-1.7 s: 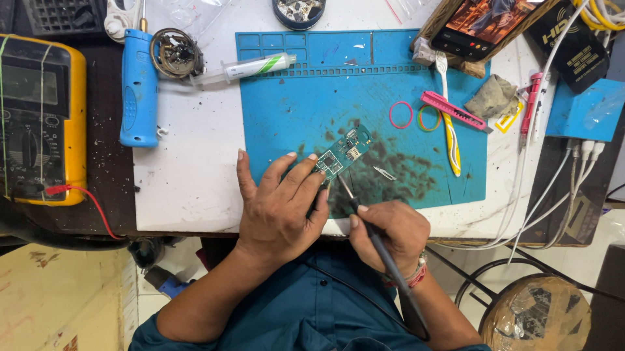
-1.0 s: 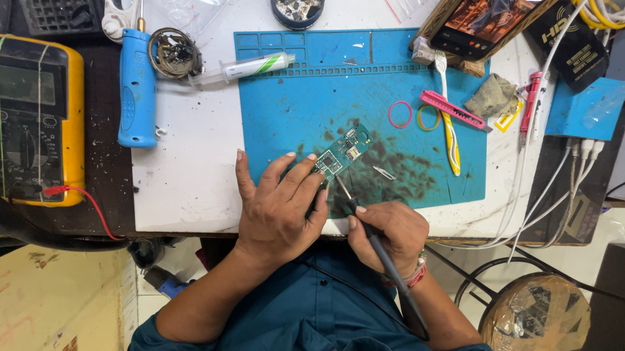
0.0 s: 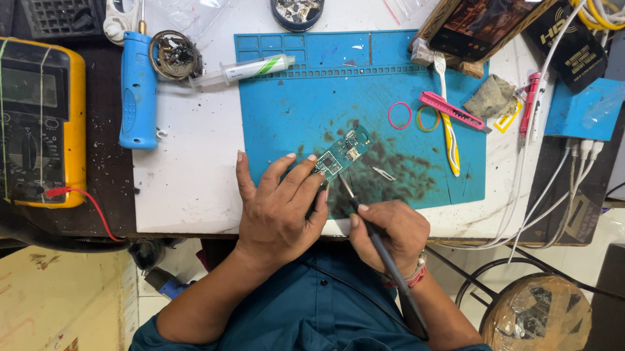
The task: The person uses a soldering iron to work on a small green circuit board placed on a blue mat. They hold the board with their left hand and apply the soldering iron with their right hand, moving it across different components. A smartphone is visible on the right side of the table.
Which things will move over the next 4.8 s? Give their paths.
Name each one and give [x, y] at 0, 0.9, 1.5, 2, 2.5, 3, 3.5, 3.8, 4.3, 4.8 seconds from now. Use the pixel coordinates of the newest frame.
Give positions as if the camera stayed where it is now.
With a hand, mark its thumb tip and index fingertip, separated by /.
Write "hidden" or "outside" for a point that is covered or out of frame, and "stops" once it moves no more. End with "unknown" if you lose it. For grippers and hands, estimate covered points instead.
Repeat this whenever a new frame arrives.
black soldering iron: [381, 250] [377, 249] [375, 246] [375, 245] [374, 244] [375, 244] [374, 247] [376, 247] [408, 258] [496, 137]
left hand: [324, 194]/[318, 175] [324, 194]/[319, 175] [325, 194]/[319, 175] [324, 193]/[319, 174] [323, 194]/[315, 159] stops
right hand: [355, 215]/[364, 208] [350, 216]/[357, 208] [348, 215]/[355, 206] [348, 214]/[354, 205] [345, 215]/[354, 204] [345, 214]/[353, 205] [343, 217]/[351, 208] [347, 215]/[356, 206] [386, 219]/[392, 214] [445, 100]/[538, 86]

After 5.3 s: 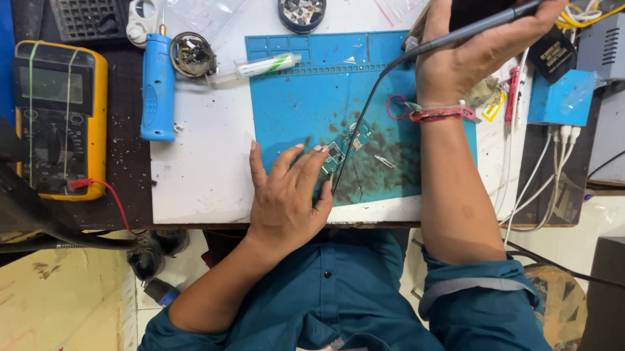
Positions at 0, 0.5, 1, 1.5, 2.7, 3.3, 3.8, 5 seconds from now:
black soldering iron: [488, 22] [523, 80] [524, 60] [532, 54] [531, 46] [505, 80] [454, 98] [451, 90]
right hand: [439, 10]/outside [495, 57]/[573, 36] [476, 61]/[561, 22] [495, 35]/[587, 2] [489, 37]/outside [473, 76]/[540, 38] [415, 91]/[457, 62] [410, 87]/[466, 43]

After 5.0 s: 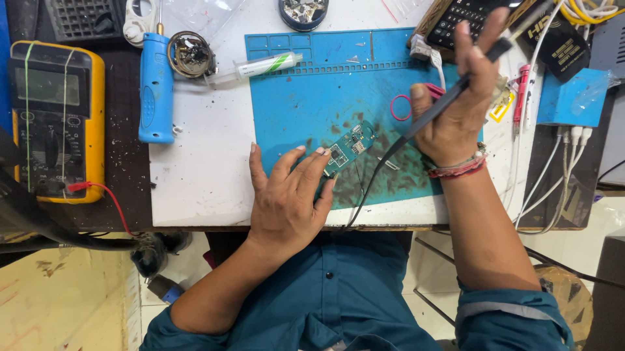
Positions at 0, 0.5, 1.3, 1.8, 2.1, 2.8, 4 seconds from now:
black soldering iron: [457, 91] [474, 88] [475, 84] [476, 84] [476, 85] [491, 70] [513, 85]
right hand: [415, 87]/[474, 42] [432, 80]/[494, 38] [434, 78]/[499, 40] [437, 79]/[503, 42] [438, 78]/[501, 42] [445, 68]/[520, 27] [463, 80]/[532, 47]

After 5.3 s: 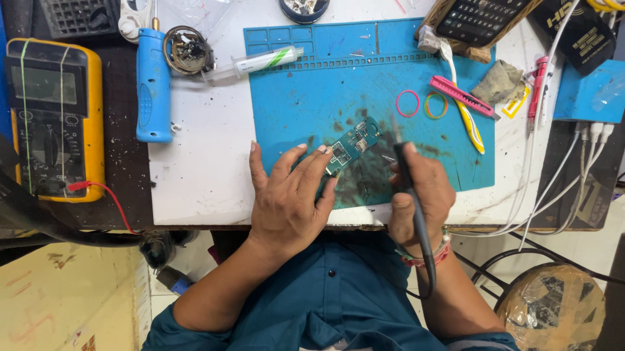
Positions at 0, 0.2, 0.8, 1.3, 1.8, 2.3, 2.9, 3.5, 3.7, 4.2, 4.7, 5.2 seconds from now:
black soldering iron: [414, 203] [405, 205] [393, 231] [392, 231] [392, 231] [392, 233] [393, 244] [378, 293] [378, 294] [371, 291] [372, 290] [367, 291]
small green circuit board: [350, 147] [350, 146] [351, 147] [352, 147] [351, 147] [352, 146] [352, 153] [337, 212] [337, 213] [329, 211] [328, 218] [330, 225]
left hand: [331, 180]/[326, 151] [331, 180]/[326, 151] [331, 181]/[327, 151] [332, 180]/[328, 152] [332, 179]/[327, 151] [332, 179]/[327, 151] [332, 187]/[328, 156] [321, 243]/[316, 213] [320, 245]/[315, 214] [315, 241]/[309, 210] [316, 246]/[310, 217] [317, 249]/[310, 219]
right hand: [399, 188]/[410, 147] [387, 188]/[394, 161] [369, 204]/[378, 197] [365, 203]/[374, 196] [364, 202]/[375, 197] [365, 202]/[376, 196] [366, 209]/[378, 204] [352, 259]/[359, 254] [351, 260]/[359, 254] [346, 256]/[354, 251] [347, 259]/[353, 249] [344, 265]/[349, 250]

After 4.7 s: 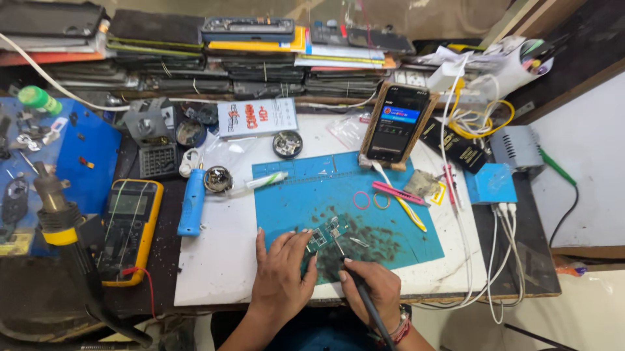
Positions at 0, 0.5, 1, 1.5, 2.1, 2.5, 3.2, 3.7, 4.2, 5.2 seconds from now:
black soldering iron: [367, 301] [363, 303] [372, 267] [373, 262] [375, 260] [374, 258] [375, 257] [373, 258] [374, 259] [404, 107]
small green circuit board: [325, 234] [327, 242] [332, 190] [336, 183] stops
left hand: [314, 261]/[308, 234] [316, 265]/[309, 236] [317, 221]/[311, 191] [320, 213]/[314, 182] stops
right hand: [343, 273]/[349, 263] [340, 279]/[345, 264] [350, 239]/[358, 228] [350, 230]/[357, 222] [351, 227]/[358, 220] [352, 225]/[358, 218] [352, 226]/[359, 219] [349, 229]/[355, 221] [351, 227]/[357, 220] [363, 122]/[411, 60]

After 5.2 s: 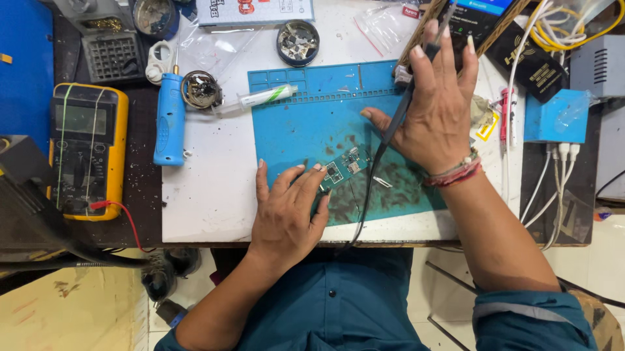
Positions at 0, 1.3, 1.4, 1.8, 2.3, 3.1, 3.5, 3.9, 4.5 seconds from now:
black soldering iron: [407, 98] [387, 244] [386, 245] [380, 243] [379, 243] [387, 244] [385, 244] [417, 227] [404, 127]
right hand: [367, 113]/[415, 50] [362, 217]/[369, 208] [360, 218]/[367, 210] [351, 218]/[357, 207] [350, 217]/[357, 207] [362, 216]/[367, 209] [360, 215]/[365, 208] [389, 187]/[400, 169] [363, 149]/[415, 87]

